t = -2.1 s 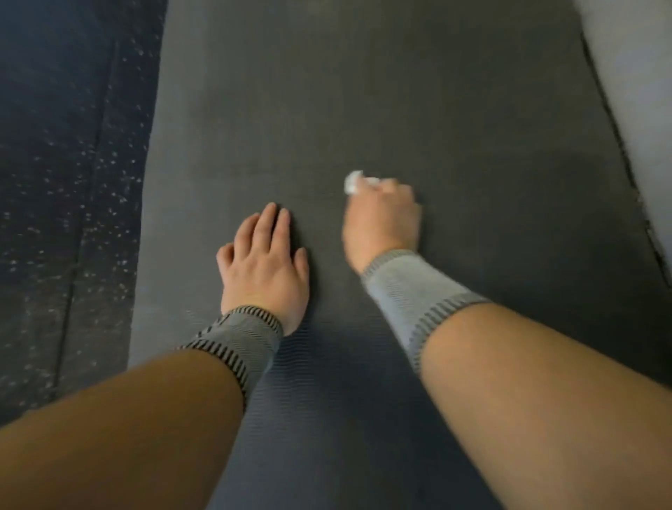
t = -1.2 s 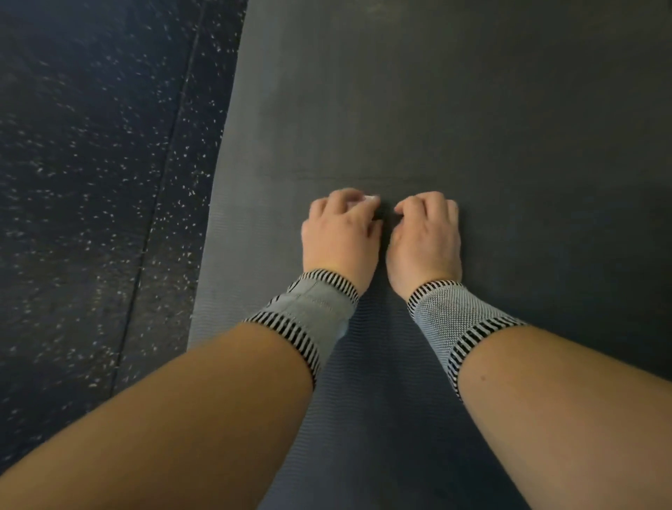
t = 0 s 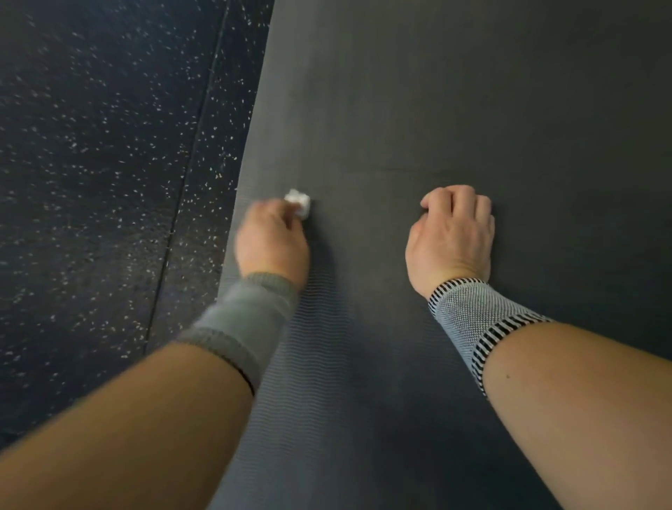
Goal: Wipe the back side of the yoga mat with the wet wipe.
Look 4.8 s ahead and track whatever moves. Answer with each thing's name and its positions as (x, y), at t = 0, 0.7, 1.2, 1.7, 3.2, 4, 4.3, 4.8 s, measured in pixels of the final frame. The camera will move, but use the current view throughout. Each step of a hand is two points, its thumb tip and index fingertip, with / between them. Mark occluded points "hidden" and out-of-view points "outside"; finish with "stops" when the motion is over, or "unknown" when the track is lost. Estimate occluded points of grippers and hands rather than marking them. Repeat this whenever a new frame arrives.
crumpled white wet wipe: (297, 203) (327, 276) (261, 245) (414, 303) (504, 266) (514, 390) (389, 381) (460, 375)
left hand: (289, 212)/(290, 209) (308, 283)/(327, 257) (250, 353)/(230, 291) (250, 353)/(246, 293) (397, 321)/(398, 240) (389, 264)/(479, 281) (373, 304)/(477, 280) (367, 312)/(476, 282)
right hand: (428, 222)/(428, 207) (329, 268)/(342, 271) (249, 261)/(252, 252) (420, 320)/(412, 311) (526, 297)/(513, 268) (514, 426)/(506, 409) (398, 414)/(396, 387) (465, 388)/(466, 390)

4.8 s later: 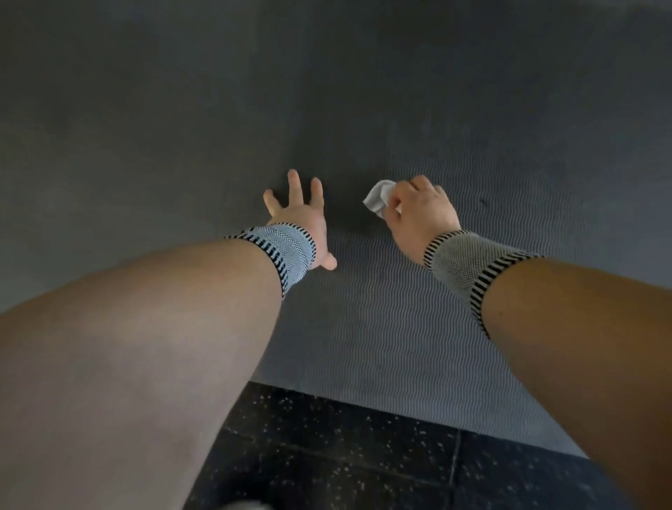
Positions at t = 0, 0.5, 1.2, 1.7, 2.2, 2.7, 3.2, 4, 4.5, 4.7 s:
crumpled white wet wipe: (381, 198) (357, 235) (241, 262) (211, 284) (216, 300) (207, 279) (194, 239) (159, 261) (150, 269) (136, 324)
left hand: (333, 265)/(313, 179) (332, 260)/(316, 173) (180, 290)/(206, 238) (210, 250)/(220, 229) (194, 251)/(214, 231) (158, 281)/(171, 236) (153, 276)/(170, 238) (125, 293)/(135, 242) (115, 297)/(126, 247) (116, 297)/(126, 247)
right hand: (389, 196)/(393, 194) (368, 244)/(370, 227) (223, 294)/(223, 288) (213, 296)/(212, 281) (226, 305)/(207, 302) (207, 327)/(202, 322) (198, 250)/(198, 236) (153, 280)/(164, 281) (156, 293)/(148, 276) (150, 322)/(145, 319)

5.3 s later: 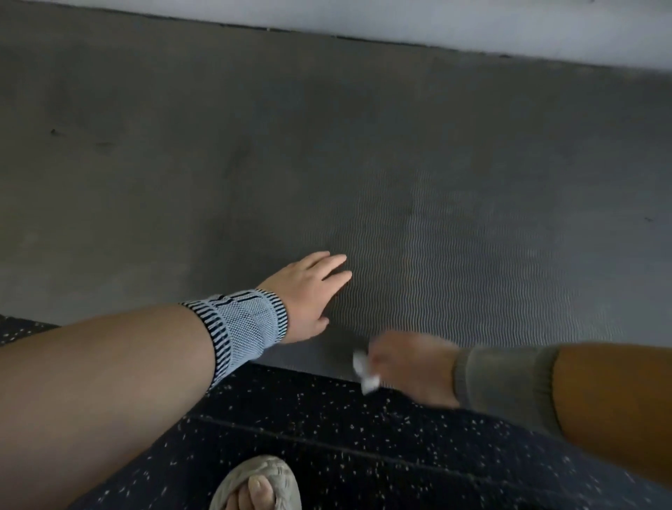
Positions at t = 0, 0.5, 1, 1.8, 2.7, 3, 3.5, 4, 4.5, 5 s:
crumpled white wet wipe: (365, 372) (368, 321) (362, 225) (361, 178) (359, 206) (367, 124) (356, 182) (385, 126) (430, 51) (386, 129)
left hand: (331, 316)/(349, 265) (332, 303)/(337, 248) (318, 270)/(319, 221) (331, 215)/(327, 181) (351, 235)/(325, 166) (348, 232)/(323, 166) (360, 210)/(321, 166) (386, 180)/(331, 150) (413, 180)/(351, 137) (413, 179)/(353, 136)
right hand: (385, 378)/(359, 370) (387, 329)/(371, 327) (368, 233)/(365, 232) (375, 180)/(362, 182) (359, 215)/(354, 222) (372, 132)/(368, 134) (368, 189)/(352, 192) (384, 133)/(394, 135) (423, 57)/(429, 66) (391, 139)/(398, 143)

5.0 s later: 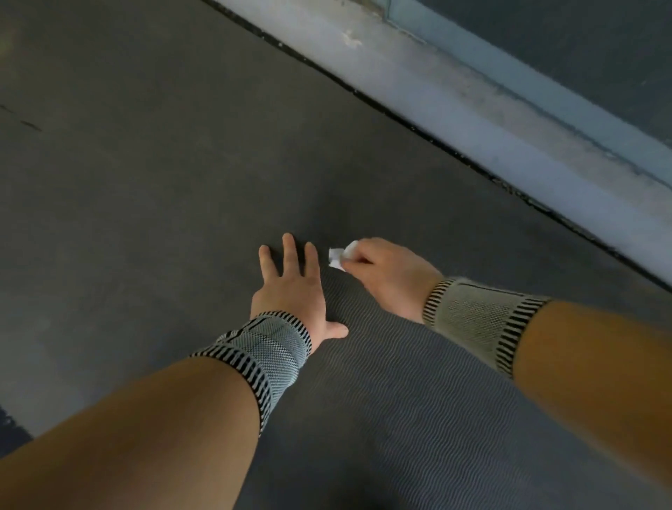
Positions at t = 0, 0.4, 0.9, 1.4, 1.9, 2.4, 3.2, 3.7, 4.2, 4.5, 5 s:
crumpled white wet wipe: (342, 256) (326, 227) (338, 156) (328, 130) (304, 156) (267, 189) (264, 162) (333, 101) (309, 125) (309, 136) (234, 212)
left hand: (347, 328)/(308, 238) (347, 327)/(309, 237) (288, 288)/(265, 225) (272, 286)/(233, 223) (273, 284)/(233, 223) (274, 284)/(232, 222) (274, 284)/(233, 223) (273, 285)/(233, 224) (274, 284)/(233, 223) (273, 284)/(232, 222) (205, 356)/(159, 282)
right hand: (340, 274)/(351, 277) (335, 243)/(331, 246) (337, 165)/(351, 170) (328, 129)/(338, 143) (293, 174)/(307, 185) (276, 206)/(292, 205) (280, 174)/(272, 169) (342, 114)/(341, 103) (304, 130)/(313, 126) (303, 146)/(316, 159) (241, 233)/(232, 213)

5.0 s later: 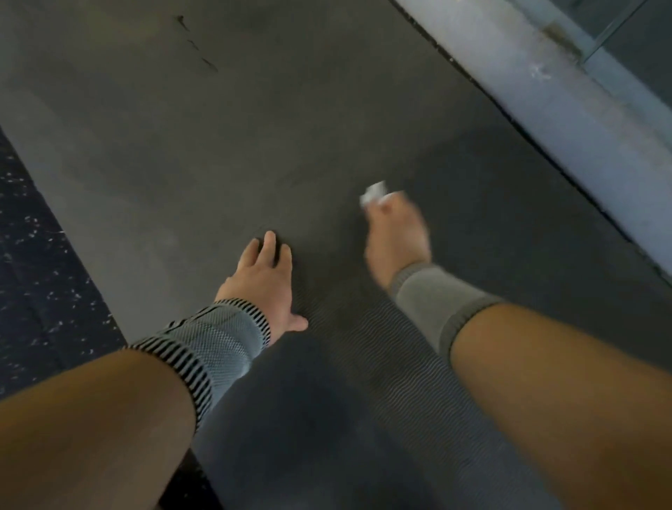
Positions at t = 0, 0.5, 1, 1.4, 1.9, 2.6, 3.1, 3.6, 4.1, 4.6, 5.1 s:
crumpled white wet wipe: (375, 196) (303, 257) (338, 237) (360, 265) (392, 266) (257, 291) (297, 260) (221, 277) (130, 337) (138, 316) (228, 241)
left hand: (305, 321)/(281, 238) (306, 320)/(282, 236) (305, 318)/(283, 236) (305, 320)/(283, 236) (220, 325)/(238, 271) (149, 342)/(185, 310) (127, 365)/(154, 308) (113, 351)/(145, 293) (99, 333)/(128, 278) (99, 334)/(130, 275) (98, 338)/(140, 273)
right hand: (377, 216)/(369, 196) (305, 274)/(292, 260) (361, 257)/(344, 244) (376, 280)/(370, 271) (388, 287)/(389, 273) (271, 312)/(256, 288) (306, 274)/(310, 258) (227, 296)/(227, 277) (135, 351)/(134, 343) (159, 320)/(154, 308) (244, 263)/(233, 240)

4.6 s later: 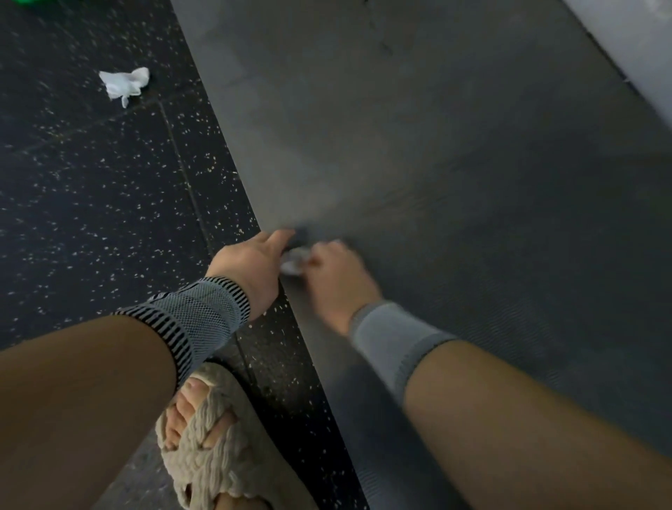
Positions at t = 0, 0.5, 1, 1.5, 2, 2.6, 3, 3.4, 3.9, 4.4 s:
crumpled white wet wipe: (295, 261) (381, 213) (430, 205) (402, 221) (407, 220) (551, 179) (594, 186) (641, 161) (563, 149) (576, 153)
left hand: (261, 269)/(292, 223) (259, 272)/(297, 224) (322, 268)/(343, 219) (354, 270)/(382, 219) (386, 249)/(392, 208) (411, 255)/(402, 216) (472, 237)/(475, 166) (504, 258)/(499, 167) stops
right hand: (316, 268)/(306, 258) (394, 235)/(382, 212) (433, 229)/(426, 210) (395, 230)/(394, 236) (419, 230)/(402, 225) (558, 200)/(550, 187) (603, 206)/(595, 190) (628, 167)/(628, 179) (562, 166)/(552, 168) (588, 170)/(579, 169)

